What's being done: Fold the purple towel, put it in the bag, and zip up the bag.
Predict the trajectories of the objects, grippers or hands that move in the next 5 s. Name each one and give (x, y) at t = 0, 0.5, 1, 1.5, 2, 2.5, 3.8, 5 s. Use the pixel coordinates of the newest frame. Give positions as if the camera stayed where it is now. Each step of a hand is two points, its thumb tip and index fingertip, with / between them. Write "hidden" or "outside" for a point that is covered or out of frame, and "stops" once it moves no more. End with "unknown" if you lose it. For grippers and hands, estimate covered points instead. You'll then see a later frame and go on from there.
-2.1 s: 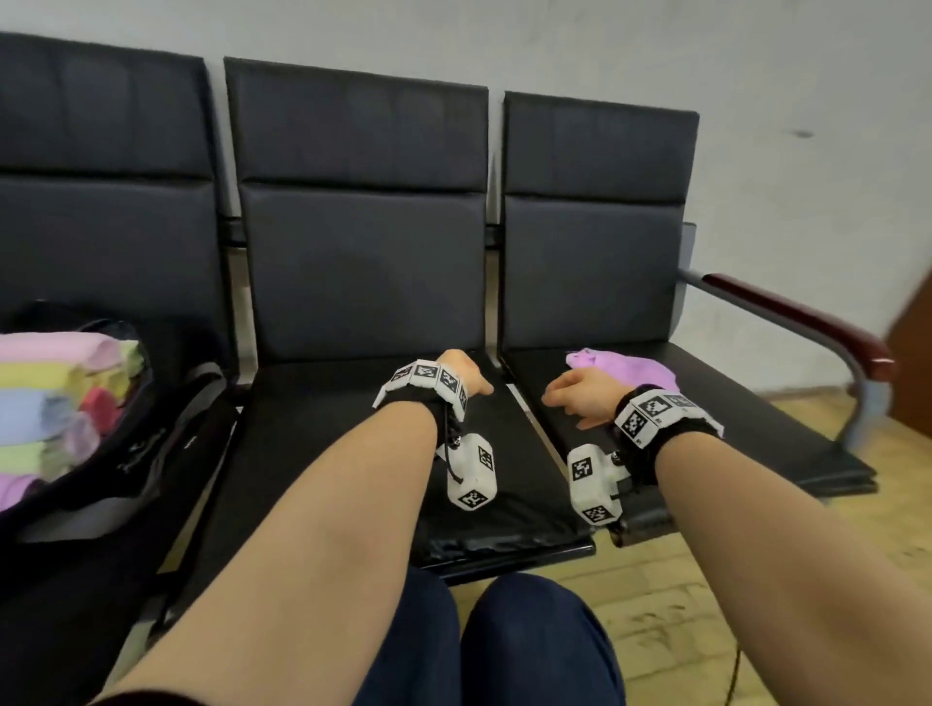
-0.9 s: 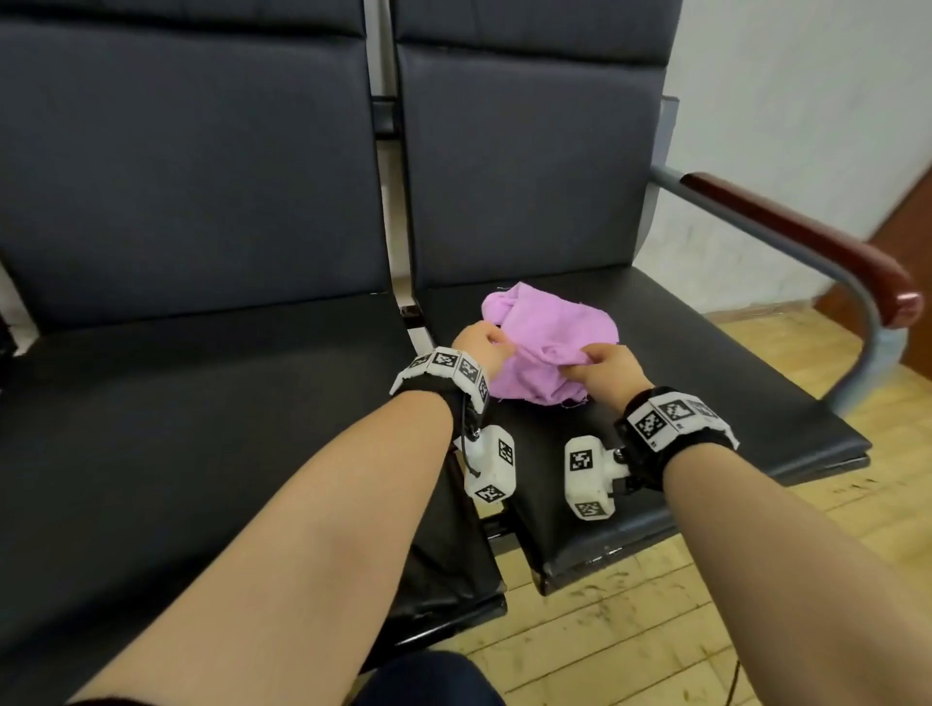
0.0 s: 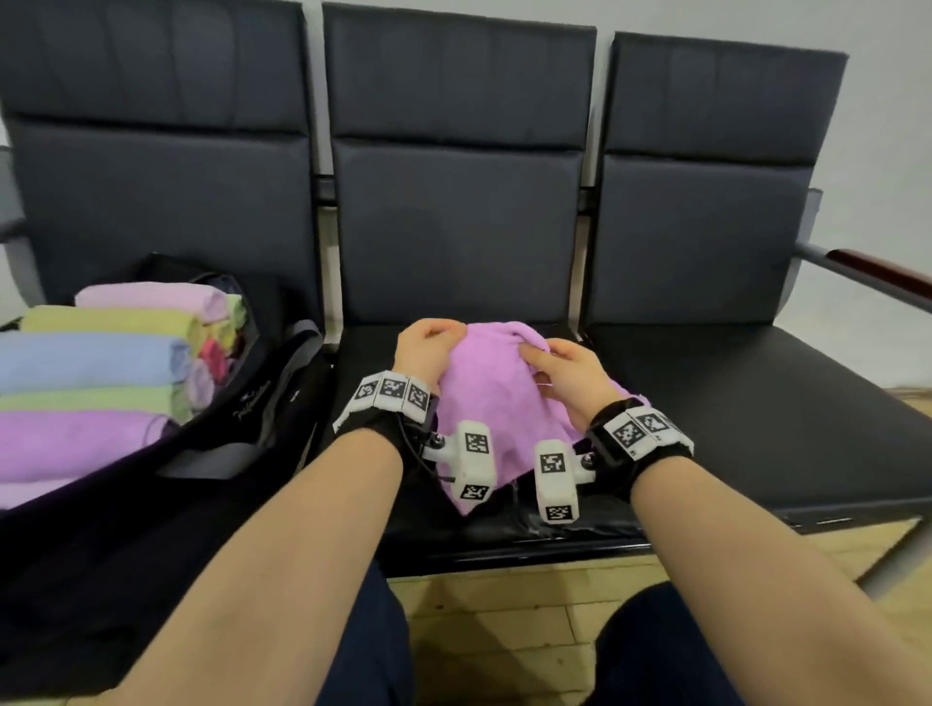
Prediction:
purple towel: (498, 400) (535, 385) (522, 404) (527, 418) (497, 403) (495, 418) (499, 417) (502, 422)
left hand: (461, 332)/(465, 329) (465, 342)/(469, 334) (440, 352)/(436, 343) (510, 395)/(507, 360) (427, 373)/(436, 360) (485, 360)/(503, 372) (464, 372)/(469, 371) (478, 374)/(478, 377)
right hand: (522, 350)/(522, 358) (494, 412)/(499, 331) (535, 381)/(531, 374) (518, 369)/(517, 376) (522, 372)/(533, 375) (497, 378)/(489, 371) (493, 373)/(496, 376) (496, 363)/(504, 365)

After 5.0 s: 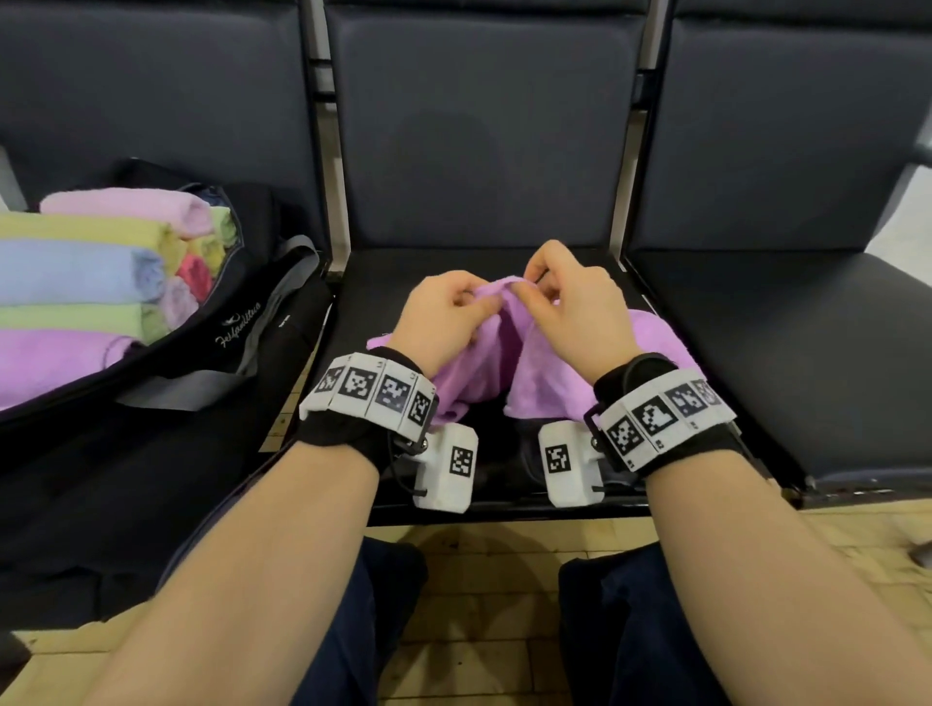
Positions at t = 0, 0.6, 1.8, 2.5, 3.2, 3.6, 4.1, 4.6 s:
purple towel: (521, 354) (480, 329) (502, 360) (497, 355) (451, 349) (455, 336) (502, 326) (501, 317)
left hand: (495, 296)/(494, 300) (399, 238)/(410, 227) (480, 288)/(490, 282) (482, 295)/(487, 284) (431, 281)/(441, 270) (402, 255)/(412, 241) (414, 256)/(421, 241) (375, 224)/(376, 213)
right hand: (517, 282)/(528, 284) (564, 319)/(555, 325) (496, 285)/(493, 281) (500, 279)/(493, 276) (450, 315)/(450, 318) (488, 292)/(490, 304) (611, 244)/(615, 255) (669, 304)/(676, 306)

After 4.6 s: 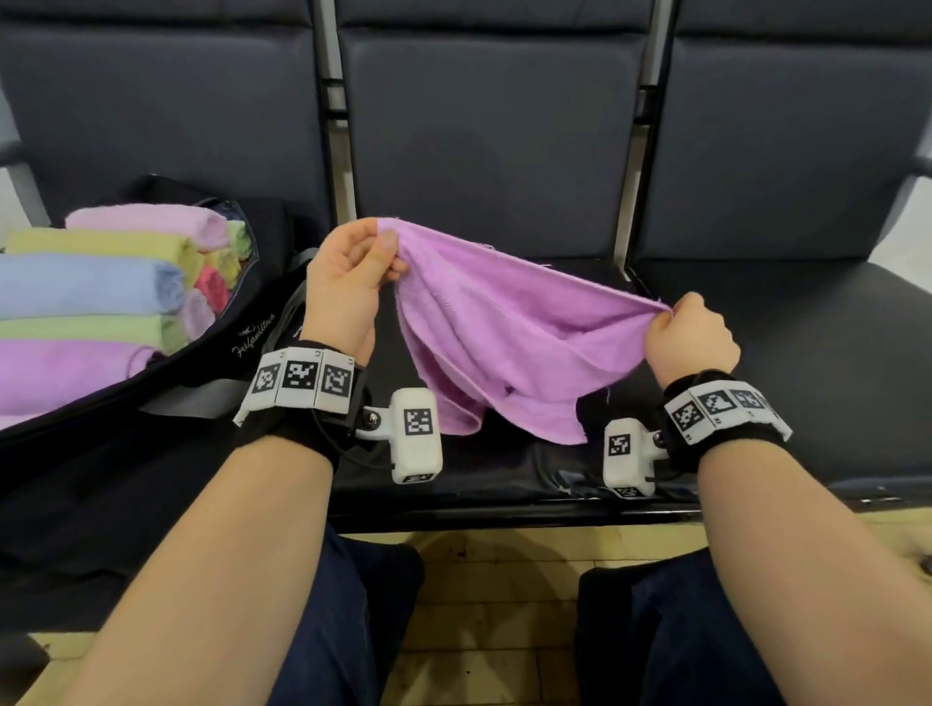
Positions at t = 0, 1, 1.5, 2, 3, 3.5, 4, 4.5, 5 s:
purple towel: (510, 328) (502, 343) (490, 347) (485, 352) (532, 269) (569, 246) (538, 285) (518, 355) (512, 366)
left hand: (389, 239)/(390, 229) (359, 257)/(360, 251) (332, 260)/(329, 255) (326, 266)/(320, 257) (309, 85)/(309, 87) outside (317, 54)/(329, 78) (469, 254)/(469, 261) (502, 288)/(500, 290)
right hand: (673, 314)/(681, 317) (690, 309)/(668, 311) (636, 315)/(642, 307) (644, 306)/(632, 305) (831, 108)/(825, 118) outside (833, 72)/(817, 91) (557, 270)/(564, 284) (516, 297)/(513, 305)

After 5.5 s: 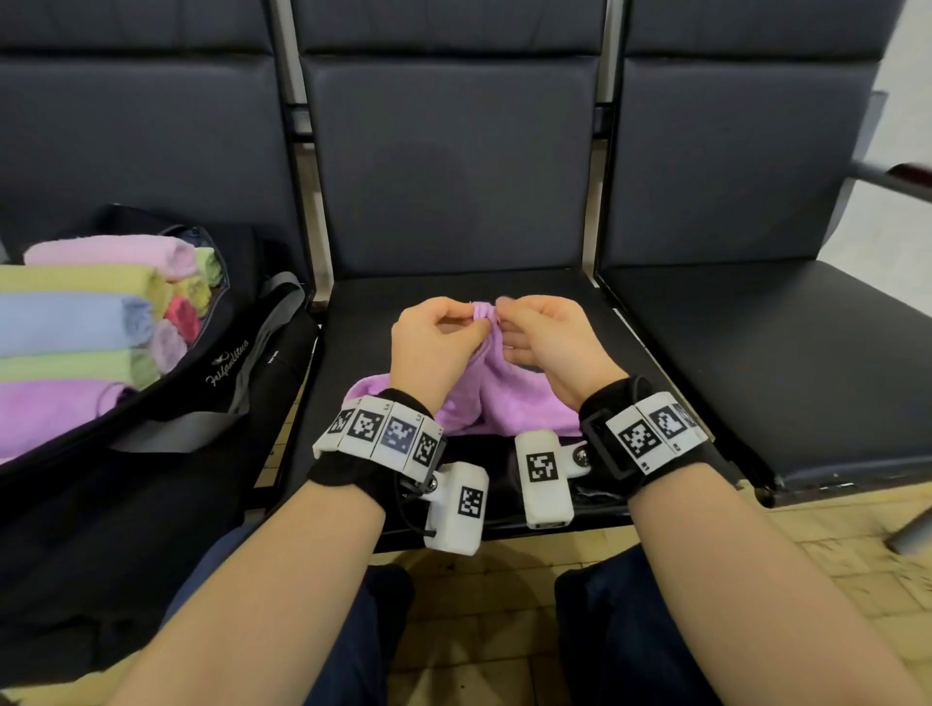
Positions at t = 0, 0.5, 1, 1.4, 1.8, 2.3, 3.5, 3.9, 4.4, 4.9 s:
purple towel: (492, 383) (496, 390) (472, 380) (465, 358) (477, 379) (480, 380) (481, 373) (475, 373) (490, 314) (528, 161)
left hand: (486, 316)/(486, 312) (486, 327)/(482, 323) (446, 327)/(458, 308) (422, 283)/(423, 266) (454, 316)/(463, 299) (461, 321)/(470, 304) (413, 312)/(419, 301) (405, 314)/(413, 304) (399, 207)/(399, 190) outside
right hand: (500, 300)/(486, 321) (523, 295)/(490, 332) (489, 371)/(477, 362) (506, 335)/(487, 312) (487, 327)/(483, 319) (503, 337)/(498, 344) (560, 364)/(540, 351) (534, 359)/(535, 351) (581, 223)/(582, 219) outside

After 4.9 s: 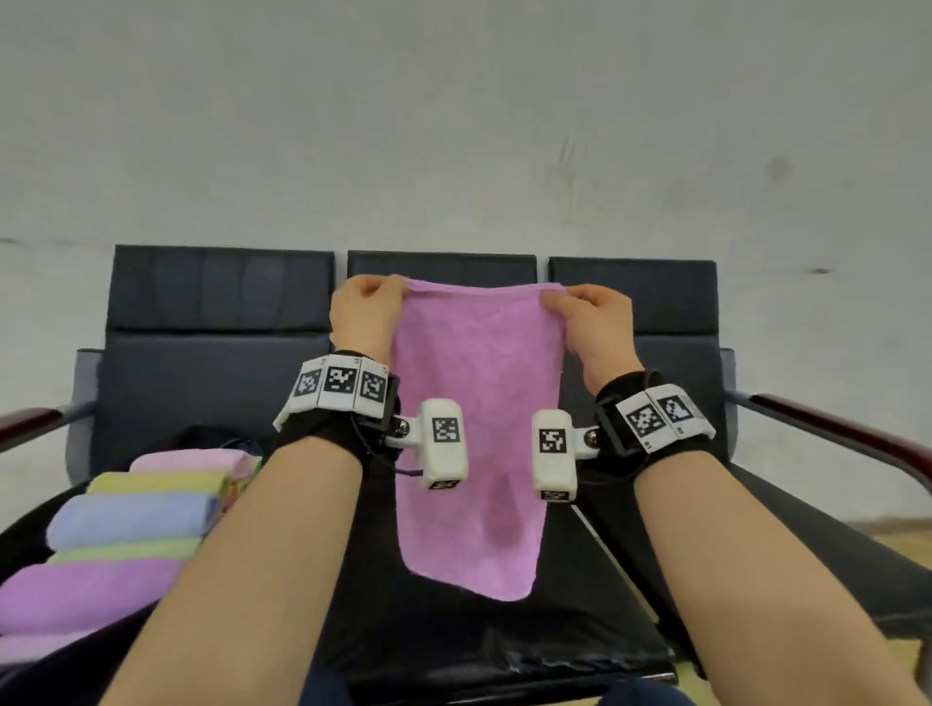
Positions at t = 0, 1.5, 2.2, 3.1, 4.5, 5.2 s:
purple towel: (476, 429) (459, 538) (464, 553) (461, 551) (465, 566) (460, 563)
left hand: (400, 280)/(405, 284) (402, 591)/(412, 577) (419, 601)/(413, 606) (423, 626)/(423, 618) (439, 606)/(434, 599) (439, 626)/(437, 608)
right hand: (545, 295)/(547, 301) (512, 589)/(516, 586) (527, 596)/(525, 606) (518, 605)/(506, 598) (528, 594)/(517, 595) (520, 611)/(507, 597)

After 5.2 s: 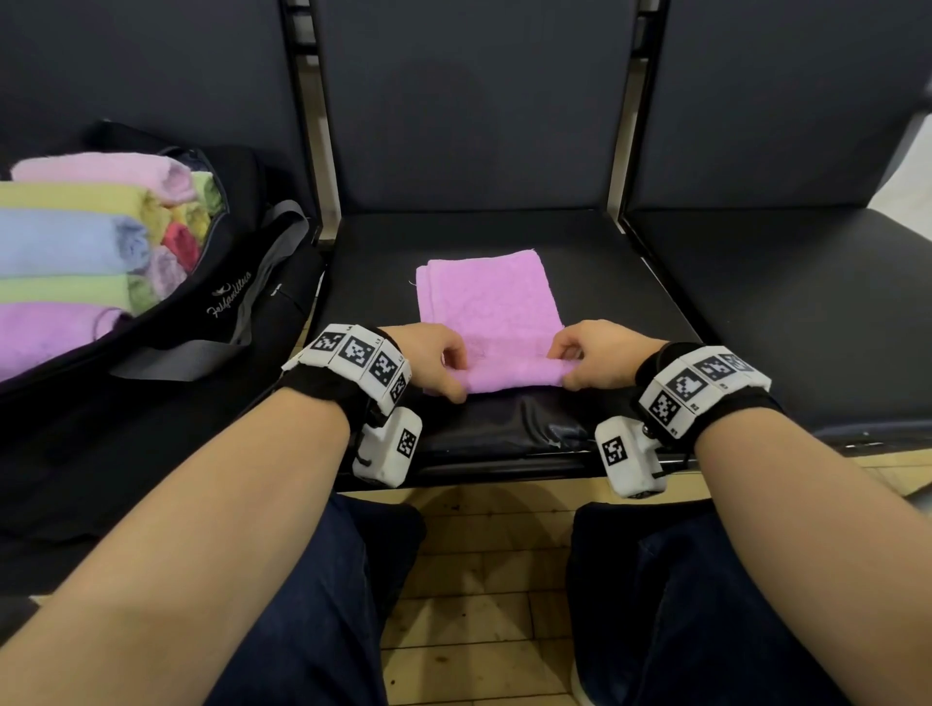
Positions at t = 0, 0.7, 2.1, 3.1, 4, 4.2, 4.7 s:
purple towel: (492, 323) (499, 340) (506, 364) (507, 376) (512, 332) (518, 295) (516, 299)
left hand: (463, 393)/(461, 372) (448, 357)/(461, 352) (474, 353)/(470, 358) (459, 346)/(460, 351) (457, 334)/(436, 294) (462, 304)/(448, 289) (442, 258)/(447, 277)
right hand: (567, 381)/(551, 364) (558, 346)/(548, 347) (554, 360)/(537, 348) (545, 347)/(552, 339) (569, 363)/(568, 315) (582, 311)/(592, 285) (592, 277)/(593, 280)

